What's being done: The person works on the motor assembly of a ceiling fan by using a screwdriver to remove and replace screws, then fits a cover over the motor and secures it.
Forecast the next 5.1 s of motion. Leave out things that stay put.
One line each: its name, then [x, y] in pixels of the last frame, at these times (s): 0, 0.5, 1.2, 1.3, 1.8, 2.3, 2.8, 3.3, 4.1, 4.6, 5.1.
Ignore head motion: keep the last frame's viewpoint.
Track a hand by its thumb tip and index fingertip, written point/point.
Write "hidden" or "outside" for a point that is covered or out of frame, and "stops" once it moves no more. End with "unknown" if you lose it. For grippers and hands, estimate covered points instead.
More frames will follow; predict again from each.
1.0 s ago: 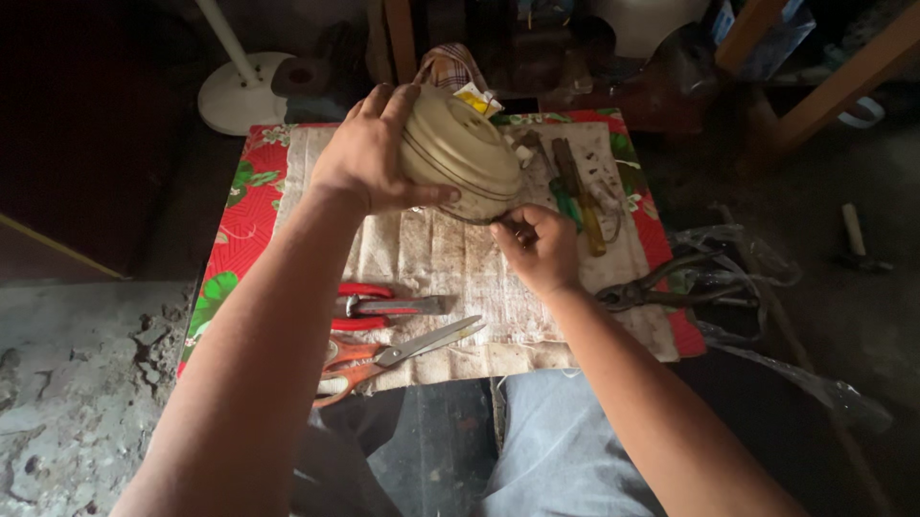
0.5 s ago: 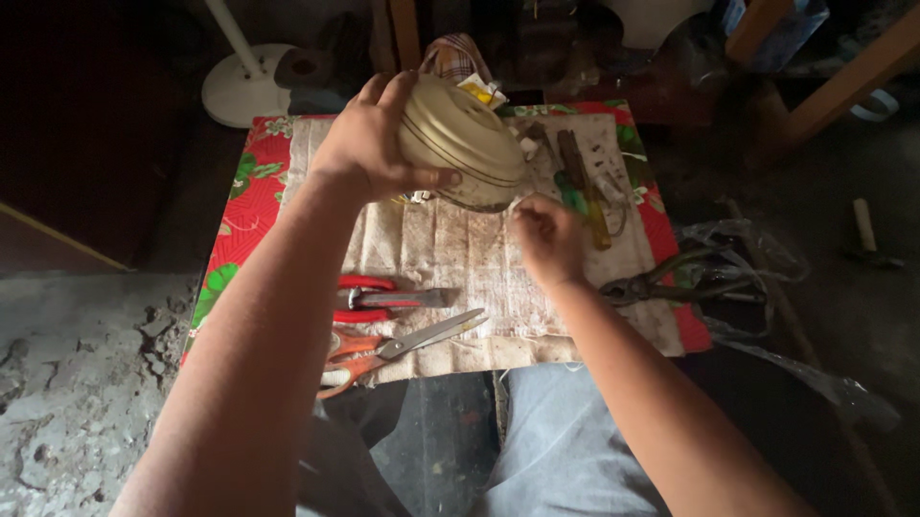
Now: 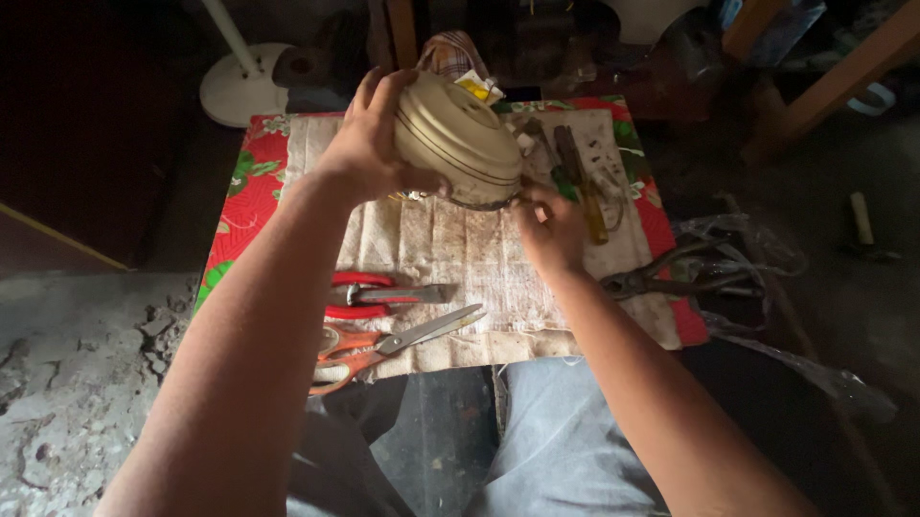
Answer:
right hand: [519, 203]/[515, 194] [515, 202]/[516, 203] [492, 210]/[501, 224] [490, 210]/[497, 222] [493, 211]/[497, 221] [496, 210]/[500, 218] stops

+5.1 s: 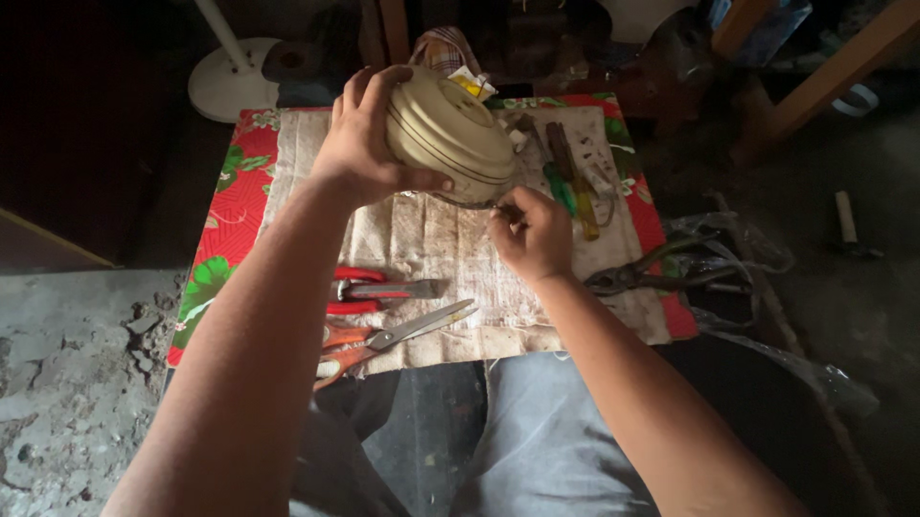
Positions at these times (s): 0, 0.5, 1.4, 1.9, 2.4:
right hand: [496, 209]/[503, 215] [492, 209]/[496, 215] [494, 208]/[499, 212] [492, 206]/[496, 208] [515, 202]/[509, 210]

